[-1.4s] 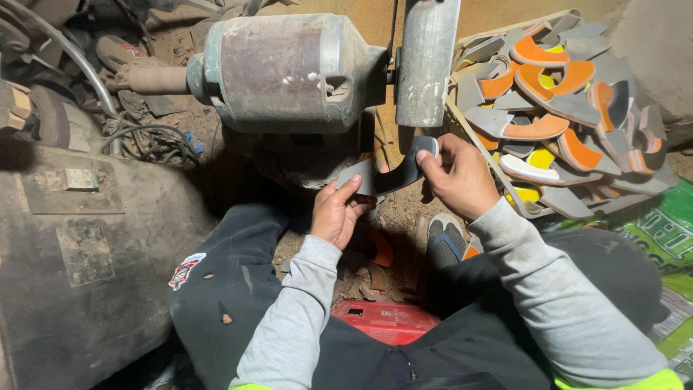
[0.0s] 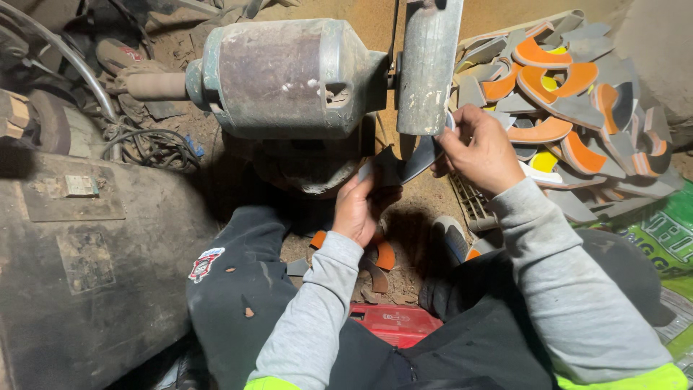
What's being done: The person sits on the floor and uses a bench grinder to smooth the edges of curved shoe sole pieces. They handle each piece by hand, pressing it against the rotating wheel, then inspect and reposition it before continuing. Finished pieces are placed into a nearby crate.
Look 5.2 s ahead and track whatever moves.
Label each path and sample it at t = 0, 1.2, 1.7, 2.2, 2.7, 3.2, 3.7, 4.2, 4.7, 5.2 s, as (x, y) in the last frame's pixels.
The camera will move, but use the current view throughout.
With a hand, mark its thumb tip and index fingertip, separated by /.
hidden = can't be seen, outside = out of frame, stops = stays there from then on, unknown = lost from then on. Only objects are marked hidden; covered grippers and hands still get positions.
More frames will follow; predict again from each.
grey and black curved sole piece: (405, 171) (405, 171) (406, 170) (377, 194) (405, 173) (407, 169) (387, 181) (392, 173) (390, 173) (383, 187)
left hand: (371, 171)/(382, 161) (373, 175)/(380, 164) (373, 171)/(383, 166) (349, 185)/(350, 177) (372, 180)/(374, 163) (375, 171)/(384, 160) (355, 177)/(359, 168) (364, 186)/(355, 171) (361, 174)/(360, 163) (355, 200)/(351, 187)
right hand: (440, 131)/(447, 132) (443, 147)/(447, 140) (438, 136)/(446, 135) (417, 187)/(420, 183) (442, 150)/(445, 138) (441, 132)/(447, 126) (421, 159)/(426, 156) (434, 167)/(434, 151) (428, 151)/(433, 138) (428, 191)/(428, 174)

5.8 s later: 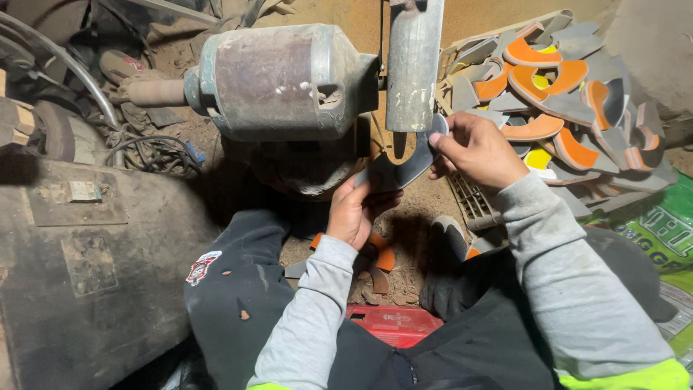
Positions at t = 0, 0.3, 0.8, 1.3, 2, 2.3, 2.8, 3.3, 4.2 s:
grey and black curved sole piece: (401, 175) (404, 171) (405, 170) (400, 172) (371, 188) (384, 177) (407, 165) (384, 180) (371, 200)
left hand: (371, 177)/(382, 171) (376, 173)/(388, 166) (378, 172)/(391, 167) (370, 176)/(382, 167) (339, 176)/(341, 170) (355, 173)/(353, 161) (375, 170)/(390, 168) (353, 179)/(359, 182) (344, 182)/(346, 166)
right hand: (432, 137)/(434, 142) (435, 126)/(440, 133) (436, 122)/(440, 131) (426, 129)/(432, 136) (412, 191)/(415, 191) (431, 170)/(433, 177) (440, 129)/(445, 137) (415, 158)/(418, 163) (417, 216)/(409, 208)

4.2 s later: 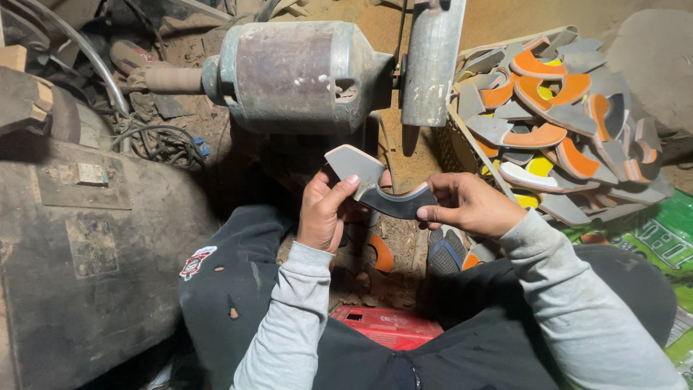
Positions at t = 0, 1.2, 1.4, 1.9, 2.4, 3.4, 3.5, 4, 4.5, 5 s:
grey and black curved sole piece: (378, 197) (435, 210) (453, 197) (449, 184) (447, 204) (391, 177) (387, 181) (459, 208) outside outside
left hand: (353, 178)/(355, 163) (427, 234)/(429, 220) (454, 230)/(457, 233) (459, 199)/(467, 197) (443, 231)/(443, 223) (363, 166)/(361, 161) (361, 167)/(358, 162) (374, 231)/(375, 220) (377, 247)/(374, 236) (371, 241)/(370, 237)
right hand: (422, 215)/(414, 208) (465, 204)/(456, 180) (445, 170)/(437, 154) (427, 136)/(431, 128) (450, 170)/(446, 172) (428, 158)/(432, 160) (424, 163)/(428, 164) (478, 184)/(485, 176) outside (683, 239)/(689, 246)

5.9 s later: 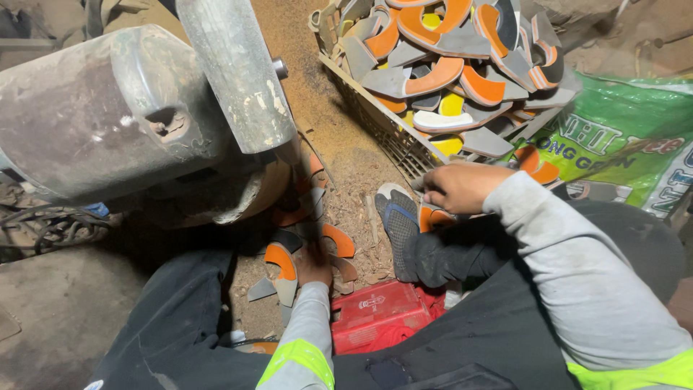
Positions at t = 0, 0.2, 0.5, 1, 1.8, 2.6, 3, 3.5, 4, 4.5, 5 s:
grey and brown curved sole piece: (344, 271) (343, 272) (357, 233) (363, 198) (363, 149) (359, 154) stops
left hand: (328, 248)/(321, 232) (329, 256)/(325, 240) (356, 238)/(352, 230) (359, 200)/(377, 208) (379, 162)/(388, 159) (391, 177)/(396, 179) (385, 167)/(393, 168) (392, 178)/(390, 180) (393, 172)/(400, 177) (385, 167)/(388, 170) (389, 169)/(396, 171)
right hand: (427, 199)/(422, 190) (418, 204)/(422, 195) (401, 197)/(397, 178) (360, 175)/(351, 165) (314, 103)/(315, 101) (327, 120)/(327, 110) (321, 107)/(312, 98) (325, 121)/(315, 111) (311, 112)/(306, 105) (320, 105)/(310, 97) (319, 111)/(310, 101)

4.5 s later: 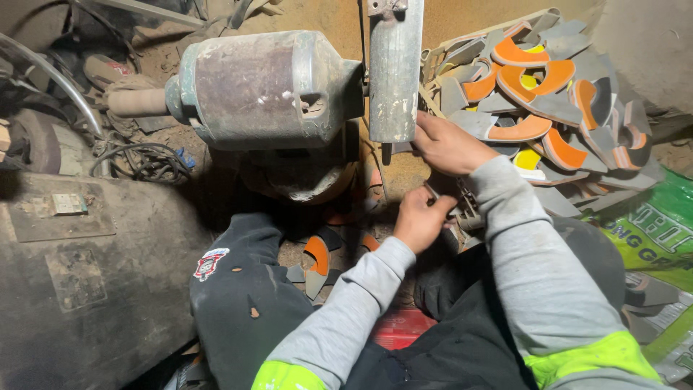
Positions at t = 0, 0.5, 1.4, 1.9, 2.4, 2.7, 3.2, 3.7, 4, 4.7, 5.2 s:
grey and brown curved sole piece: (431, 179) (430, 182) (429, 183) (423, 175) (421, 173) (419, 173) (414, 177) (405, 169) (405, 167) (414, 177) (430, 176)
left hand: (450, 198)/(451, 202) (453, 201)/(459, 206) (456, 213)/(443, 195) (470, 193)/(467, 183) (472, 193)/(471, 181) (462, 202)/(465, 184) (427, 195)/(433, 181) (411, 179)/(412, 176) (409, 174)/(411, 173) (442, 203)/(439, 184) (474, 207)/(450, 189)
right hand: (412, 129)/(404, 120) (410, 134)/(402, 124) (413, 176)/(416, 153) (415, 175)/(411, 135) (411, 169)/(405, 135) (407, 160)/(404, 140) (408, 146)/(401, 131) (404, 136)/(402, 122) (402, 137)/(403, 124) (409, 153)/(397, 129) (434, 171)/(414, 148)

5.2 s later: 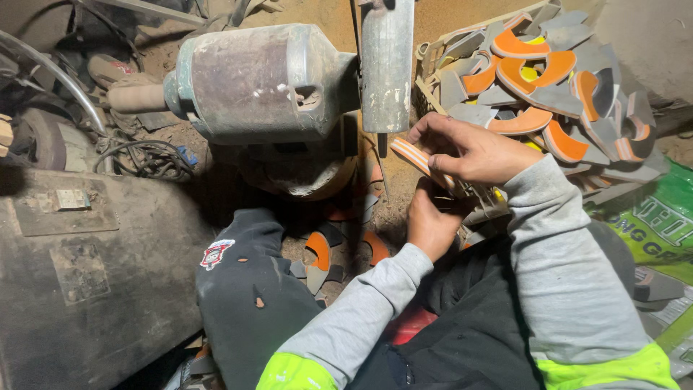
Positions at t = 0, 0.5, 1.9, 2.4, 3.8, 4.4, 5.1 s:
grey and brown curved sole piece: (429, 169) (421, 164) (404, 160) (432, 181) (423, 166) (417, 172) (405, 158)
left hand: (474, 200)/(450, 183) (477, 194)/(462, 174) (410, 173)/(413, 169) (468, 221)/(444, 201) (465, 179)/(473, 169) (434, 192)/(440, 173) (405, 169)/(406, 161)
right hand: (432, 164)/(412, 141) (420, 156)/(408, 123) (403, 127)/(401, 111) (438, 170)/(420, 155) (424, 154)/(424, 138) (408, 144)/(420, 131) (401, 118)/(411, 111)

